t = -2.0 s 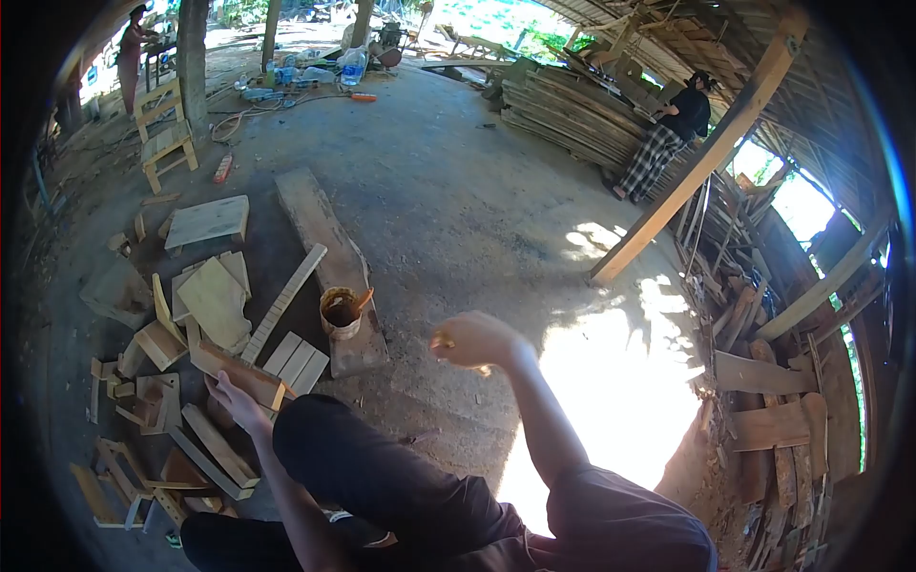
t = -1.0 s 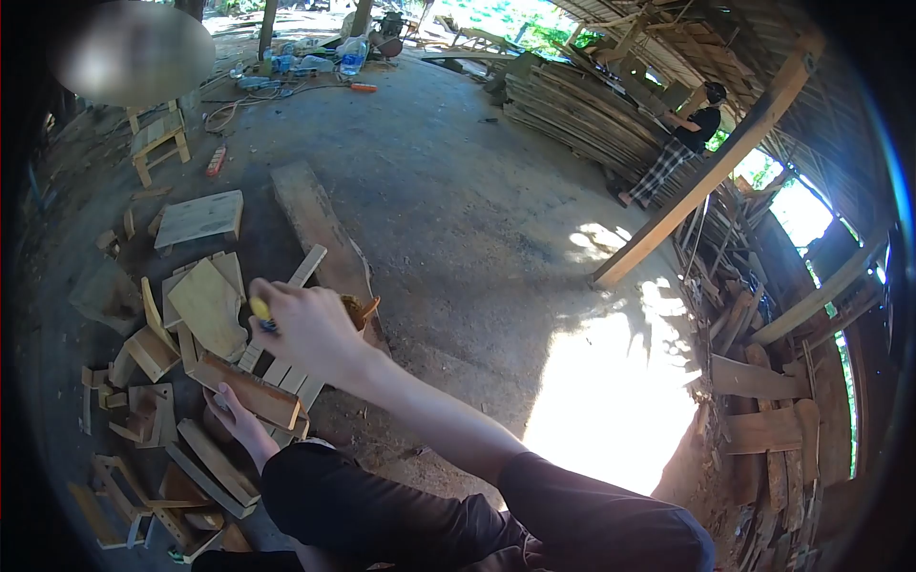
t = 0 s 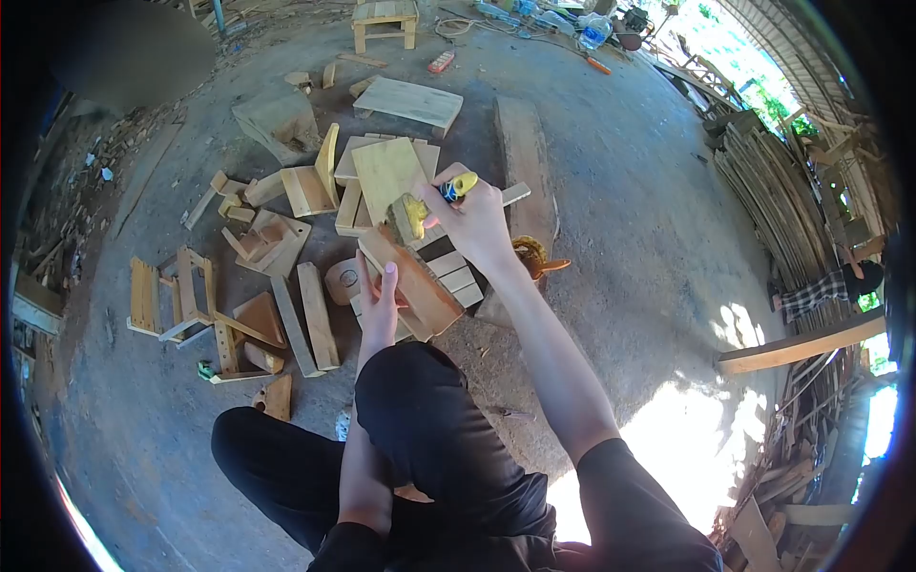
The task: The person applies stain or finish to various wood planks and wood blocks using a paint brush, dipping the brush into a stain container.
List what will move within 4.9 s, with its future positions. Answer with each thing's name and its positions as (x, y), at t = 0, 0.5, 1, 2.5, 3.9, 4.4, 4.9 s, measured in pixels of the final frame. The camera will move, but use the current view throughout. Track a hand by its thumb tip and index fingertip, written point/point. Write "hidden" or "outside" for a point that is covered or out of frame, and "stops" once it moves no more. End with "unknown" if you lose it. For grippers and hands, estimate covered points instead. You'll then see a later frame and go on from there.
yellow-handled paint brush: (429, 204) (494, 277) (489, 247) (512, 248) (522, 300) (540, 252) (457, 226)
small wooden stool with stained side: (409, 282) (411, 282) (408, 282) (415, 277) (424, 293) (420, 278) (422, 277)
left hand: (391, 262)/(358, 250) (390, 262)/(358, 252) (387, 266)/(358, 253) (398, 270)/(360, 249) (361, 272)/(376, 256) (352, 285)/(360, 262) (371, 276)/(383, 259)
right hand: (425, 190)/(435, 194) (487, 256)/(497, 260) (486, 225)/(491, 229) (522, 221)/(523, 232) (542, 278)/(545, 283) (549, 238)/(558, 238) (462, 189)/(475, 196)

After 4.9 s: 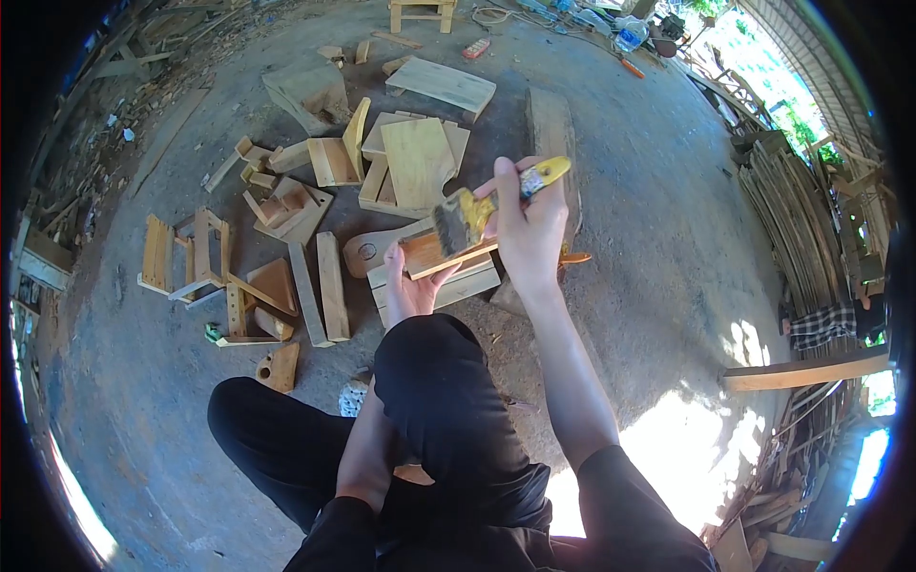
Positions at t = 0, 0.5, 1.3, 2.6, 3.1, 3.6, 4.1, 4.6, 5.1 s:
yellow-handled paint brush: (491, 202) (489, 237) (547, 184) (518, 244) (502, 254) (555, 242) (578, 236) (573, 242) (570, 236)
small wooden stool with stained side: (445, 253) (439, 259) (463, 261) (450, 266) (444, 268) (456, 263) (465, 261) stops
right hand: (500, 166)/(511, 175) (500, 203)/(509, 207) (546, 143)/(563, 145) (531, 218)/(544, 220) (508, 231)/(525, 230) (574, 219)/(585, 224) (593, 216)/(605, 224) (584, 218)/(591, 232) (584, 216)/(591, 229)

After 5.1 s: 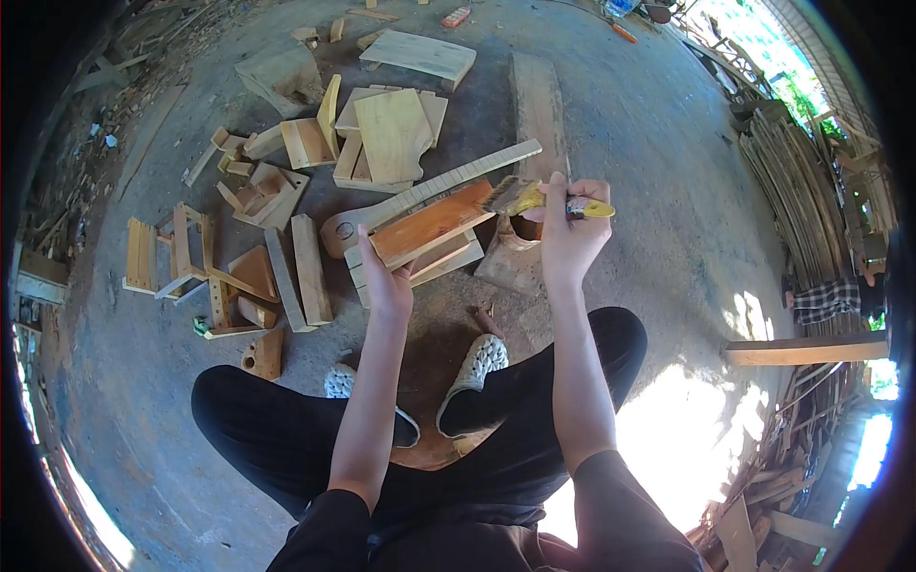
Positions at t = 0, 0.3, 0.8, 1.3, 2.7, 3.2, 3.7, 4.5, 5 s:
yellow-handled paint brush: (541, 202) (546, 183) (565, 191) (534, 207) (570, 179) (412, 220) (492, 212) (518, 172) (505, 186)
small wooden stool with stained side: (432, 229) (432, 229) (428, 220) (452, 257) (429, 221) stops
left hand: (357, 231)/(377, 220) (353, 228)/(374, 217) (356, 211)/(367, 220) (388, 251)/(393, 258) (361, 233)/(379, 222) stops
right hand: (556, 178)/(565, 193) (559, 167)/(574, 174) (567, 176)/(568, 177) (533, 208)/(535, 207) (574, 160)/(575, 167) (412, 199)/(426, 213) (502, 193)/(506, 203) (537, 148)/(539, 156) (521, 164)/(520, 175)

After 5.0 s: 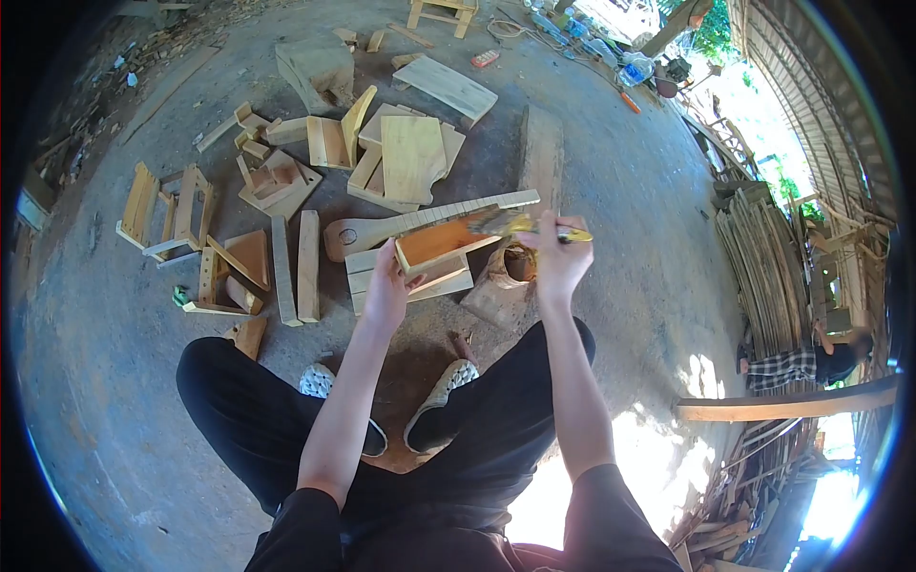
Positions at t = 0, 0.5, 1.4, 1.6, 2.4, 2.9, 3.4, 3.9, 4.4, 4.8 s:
yellow-handled paint brush: (530, 227) (506, 223) (571, 223) (509, 242) (586, 232) (567, 235) (507, 224) (489, 233) (486, 248) (498, 219)
small wooden stool with stained side: (445, 246) (443, 249) (452, 251) (442, 252) (457, 257) (430, 257) (390, 257) (389, 258) (386, 251) (385, 251)
left hand: (387, 242)/(403, 236) (387, 244)/(403, 238) (389, 243)/(404, 238) (388, 244)/(403, 238) (402, 236)/(411, 238) (369, 223)/(381, 231) (309, 232)/(330, 233) (309, 233)/(332, 234) (301, 233)/(319, 236) (299, 234)/(318, 236)
right hand: (547, 212)/(544, 221) (523, 208)/(522, 216) (580, 207)/(578, 215) (525, 227)/(527, 238) (597, 215)/(596, 225) (600, 225)/(593, 231) (542, 212)/(535, 221) (522, 215)/(518, 225) (514, 224)/(514, 233) (524, 210)/(518, 214)

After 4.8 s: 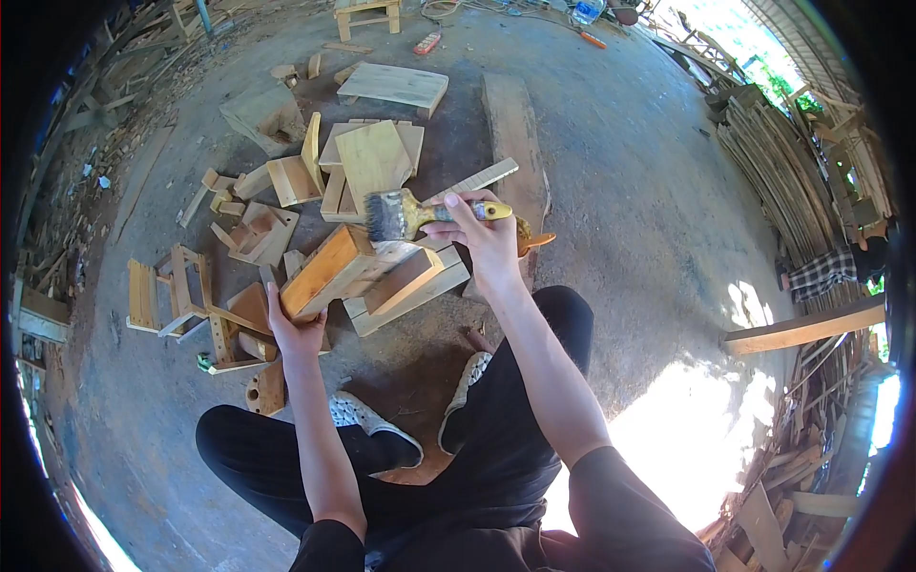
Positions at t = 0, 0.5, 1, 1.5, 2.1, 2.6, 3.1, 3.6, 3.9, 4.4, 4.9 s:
yellow-handled paint brush: (432, 213) (412, 224) (413, 234) (426, 217) (420, 232) (421, 233) (427, 236) (434, 225) (432, 235) (427, 227) (423, 233)
right hand: (455, 195)/(454, 200) (425, 218)/(418, 216) (426, 226)/(422, 227) (437, 210)/(430, 208) (432, 221)/(427, 221) (432, 219)/(427, 219) (436, 217)/(435, 221) (446, 210)/(446, 217) (442, 219)/(445, 224) stops

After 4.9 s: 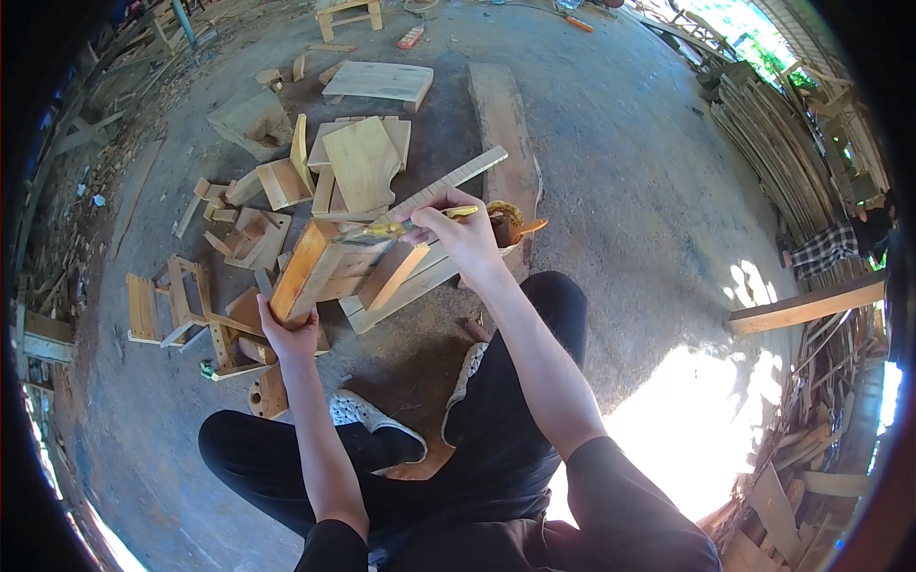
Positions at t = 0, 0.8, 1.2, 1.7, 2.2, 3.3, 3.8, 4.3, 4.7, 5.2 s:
yellow-handled paint brush: (404, 226) (402, 225) (400, 225) (443, 207) (440, 195) (438, 224) (418, 172) (461, 188) (461, 222) (471, 214)
small wooden stool with stained side: (343, 269) (345, 269) (344, 270) (343, 274) (343, 272) (337, 267) (333, 241) (385, 208) (418, 216) (416, 236)
left hand: (257, 295)/(277, 285) (257, 296)/(277, 286) (257, 296)/(277, 285) (256, 298)/(275, 287) (254, 298)/(272, 287) (252, 301)/(271, 289) (279, 276)/(298, 268) (360, 237)/(373, 229) (425, 252)/(440, 240) (428, 264)/(412, 196)
right hand: (417, 208)/(421, 213) (413, 209)/(419, 214) (412, 209)/(417, 214) (459, 178)/(451, 190) (443, 174)/(449, 179) (449, 204)/(448, 212) (426, 159)/(428, 162) (463, 179)/(465, 183) (452, 212)/(453, 209) (470, 204)/(468, 208)

